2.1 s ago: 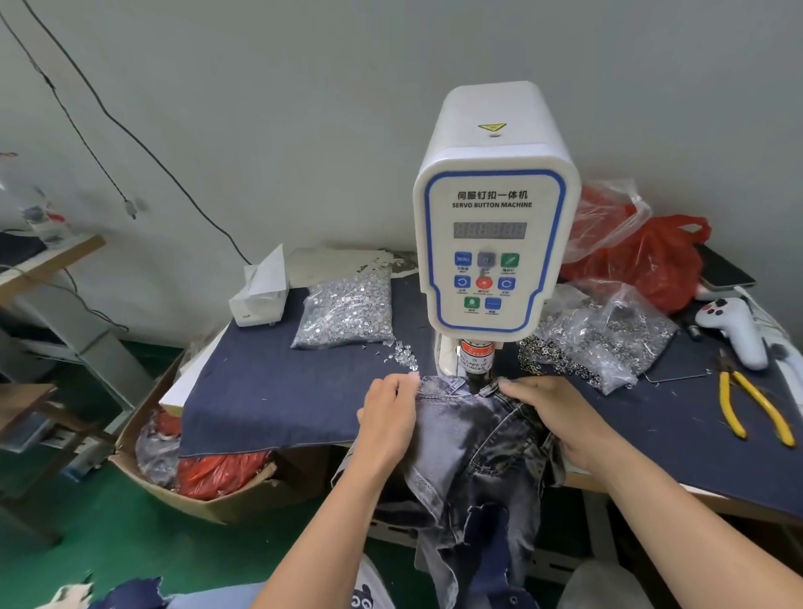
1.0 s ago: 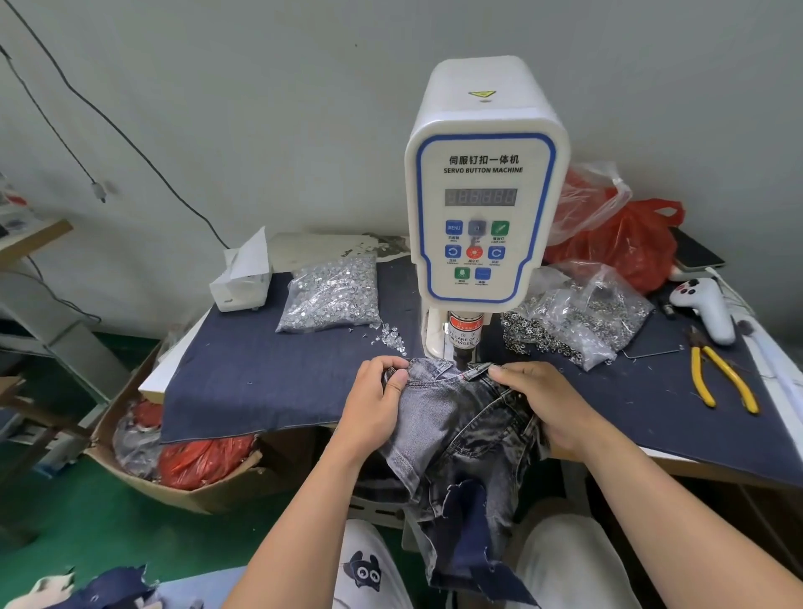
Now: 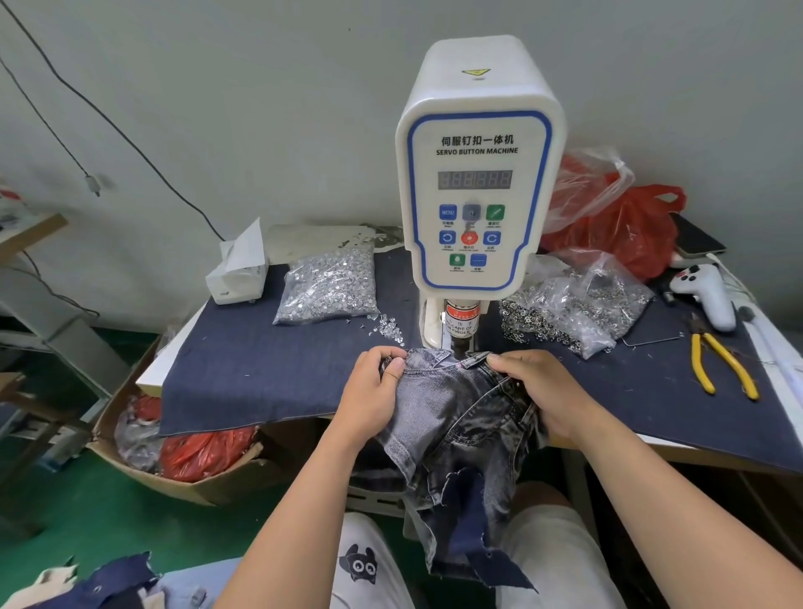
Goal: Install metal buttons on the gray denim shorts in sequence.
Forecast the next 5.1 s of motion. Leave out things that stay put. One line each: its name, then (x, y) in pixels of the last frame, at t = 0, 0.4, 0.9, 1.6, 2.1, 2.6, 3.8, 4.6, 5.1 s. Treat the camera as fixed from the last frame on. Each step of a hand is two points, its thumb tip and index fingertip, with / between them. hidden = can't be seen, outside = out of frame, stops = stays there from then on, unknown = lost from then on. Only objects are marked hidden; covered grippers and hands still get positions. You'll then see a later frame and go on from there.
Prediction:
gray denim shorts: (452, 439) (452, 439) (453, 439) (443, 440) (462, 466) (392, 474) (397, 440) stops
left hand: (396, 356)/(404, 353) (397, 357)/(404, 353) (397, 357)/(406, 353) (384, 365)/(402, 362) (417, 406)/(410, 431) (401, 358)/(394, 401) (387, 333)/(392, 337) stops
right hand: (486, 355)/(476, 373) (485, 356)/(476, 373) (485, 354)/(474, 371) (484, 362)/(466, 361) (514, 378)/(530, 399) (518, 335)/(521, 344) (474, 349)/(470, 363) (472, 362)/(468, 355) (473, 363)/(471, 359)

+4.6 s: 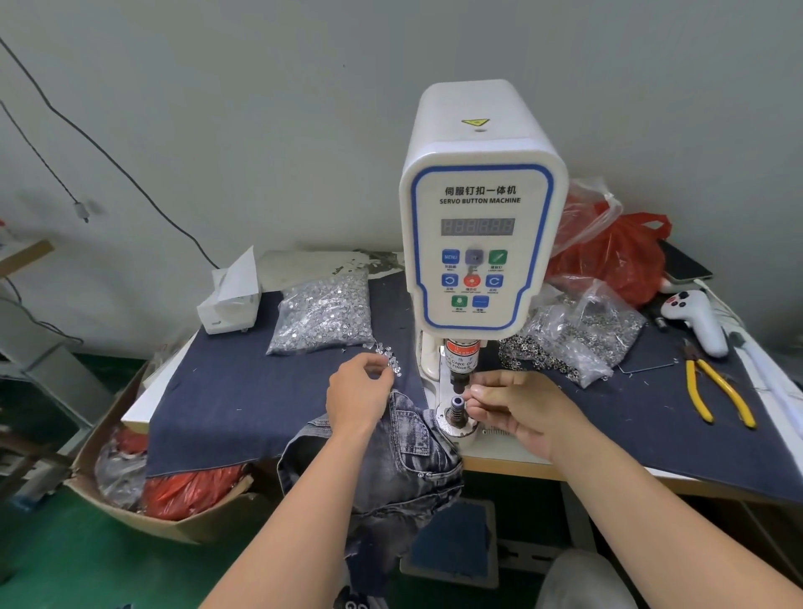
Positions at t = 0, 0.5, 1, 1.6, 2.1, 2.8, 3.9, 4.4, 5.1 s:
small silver button tack: hidden hidden hidden (394, 370) (396, 368) (395, 372) (402, 376) (426, 391) (457, 395)
left hand: (386, 367)/(390, 361) (388, 366)/(393, 365) (388, 366)/(394, 364) (390, 366)/(394, 365) (391, 371)/(395, 369) (393, 373)/(396, 374) (399, 379)/(401, 378) (423, 394)/(424, 390) (456, 395)/(455, 402)
right hand: (471, 394)/(467, 387) (473, 396)/(471, 391) (486, 387)/(477, 386) (478, 390)/(474, 394) (500, 384)/(495, 388) (489, 426)/(484, 428) (462, 397)/(457, 400) (467, 395)/(455, 401) (501, 402)/(493, 405)

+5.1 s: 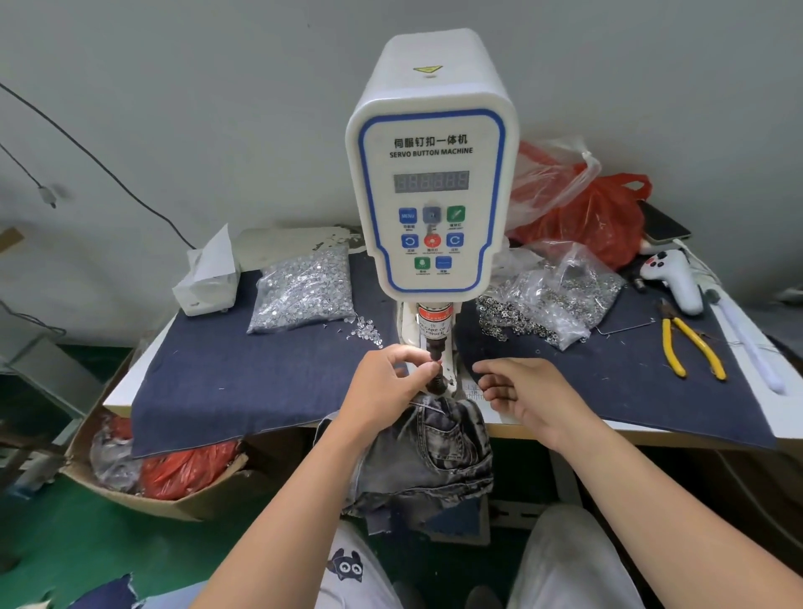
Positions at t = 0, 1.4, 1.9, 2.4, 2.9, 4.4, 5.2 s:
gray denim shorts: (420, 462) (435, 456) (452, 491) (453, 497) (475, 500) (460, 445) (461, 441)
left hand: (435, 362)/(433, 369) (407, 364)/(418, 388) (436, 431)/(441, 415) (422, 399)/(428, 405) (421, 421)/(434, 416) (423, 372)/(428, 368) (425, 359)/(433, 364)
right hand: (479, 367)/(472, 370) (483, 410)/(477, 348) (486, 433)/(498, 414) (485, 426)/(479, 434) (475, 428)/(477, 443) (472, 367)/(469, 377) (468, 351)/(470, 373)

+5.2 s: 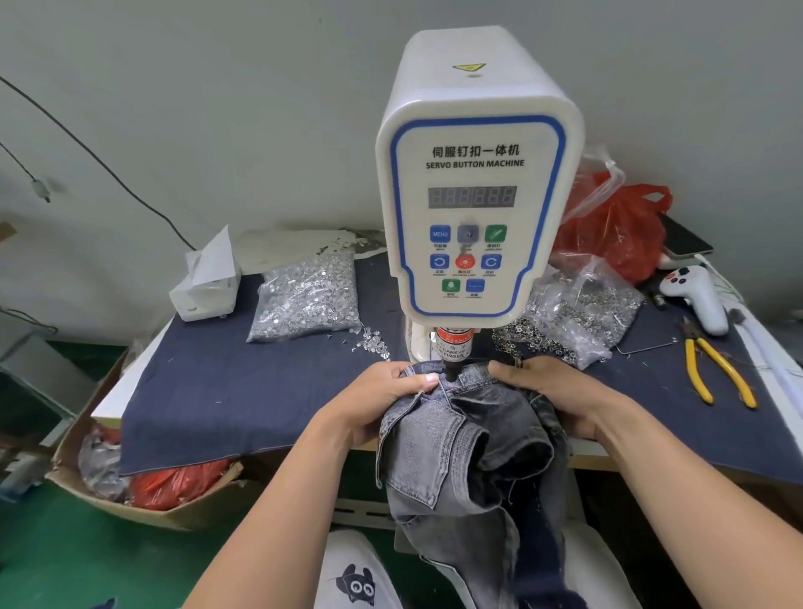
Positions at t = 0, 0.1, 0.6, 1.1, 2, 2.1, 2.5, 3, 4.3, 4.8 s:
gray denim shorts: (474, 467) (472, 468) (465, 469) (469, 469) (470, 470) (470, 470) (469, 471) (468, 471) (439, 509) (379, 518)
left hand: (438, 379)/(445, 383) (439, 381)/(442, 386) (416, 408)/(430, 382) (423, 399)/(438, 376) (426, 397)/(437, 377) (426, 397)/(438, 378) (425, 397)/(438, 377) (426, 402)/(439, 378) (412, 399)/(435, 411) (420, 418)/(401, 455)
right hand: (485, 372)/(484, 394) (484, 383)/(483, 398) (488, 382)/(490, 401) (488, 376)/(483, 395) (488, 382)/(482, 396) (488, 382)/(483, 396) (487, 384)/(482, 397) (483, 381)/(482, 399) (479, 395)/(480, 401) (546, 356)/(552, 359)

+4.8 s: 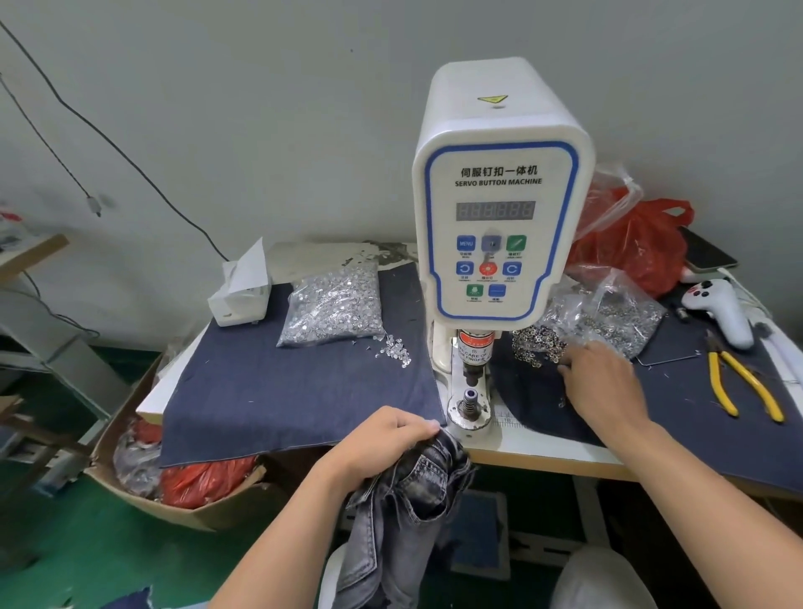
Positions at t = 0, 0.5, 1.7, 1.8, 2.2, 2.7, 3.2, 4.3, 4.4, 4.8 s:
gray denim shorts: (401, 515) (396, 503) (397, 501) (398, 501) (398, 502) (399, 506) (396, 517) (541, 518) (541, 520) (544, 527)
left hand: (441, 420)/(422, 456) (440, 404)/(390, 409) (430, 394)/(387, 407) (430, 394)/(388, 407) (430, 393)/(389, 410) (432, 393)/(389, 408) (446, 401)/(432, 448) (376, 350)/(377, 350) (372, 350)/(375, 350) (393, 358)/(402, 354)
right hand: (566, 365)/(571, 369) (555, 357)/(558, 362) (477, 386)/(475, 393) (473, 387)/(473, 391) (472, 385)/(473, 388) (470, 384)/(466, 390) (501, 394)/(492, 401) (506, 422)/(540, 438) stops

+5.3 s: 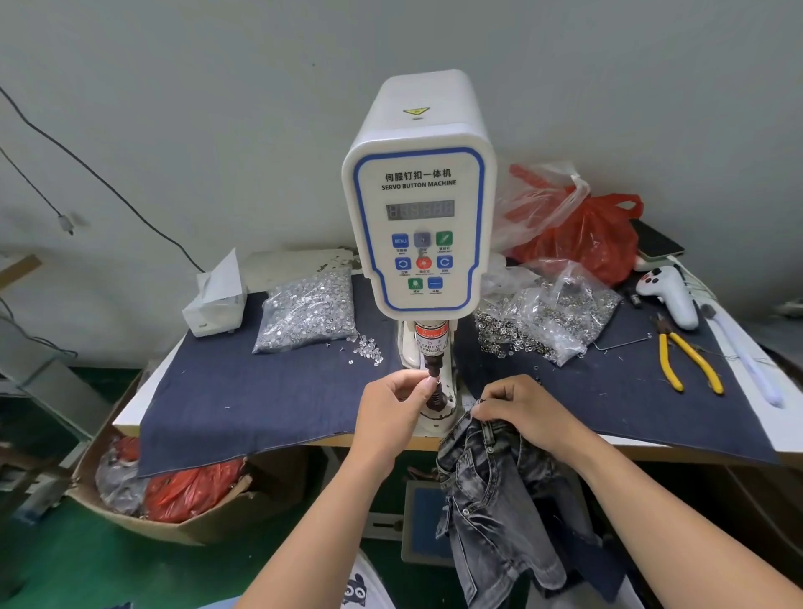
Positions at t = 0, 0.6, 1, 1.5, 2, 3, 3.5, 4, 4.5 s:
gray denim shorts: (504, 505) (504, 505) (505, 505) (511, 525) (478, 535) (447, 462) (445, 460) (442, 466) (443, 468)
left hand: (432, 378)/(436, 372) (430, 381)/(432, 371) (410, 378)/(420, 379) (476, 468)/(468, 457) (457, 464)/(451, 457) (410, 367)/(400, 401) (404, 366)/(383, 394) (403, 366)/(389, 394) (404, 366)/(398, 395)
right hand: (469, 408)/(498, 421) (470, 409)/(500, 422) (469, 407)/(499, 421) (499, 408)/(504, 411) (493, 450)/(482, 448) (457, 378)/(456, 394) (455, 362)/(457, 390) stops

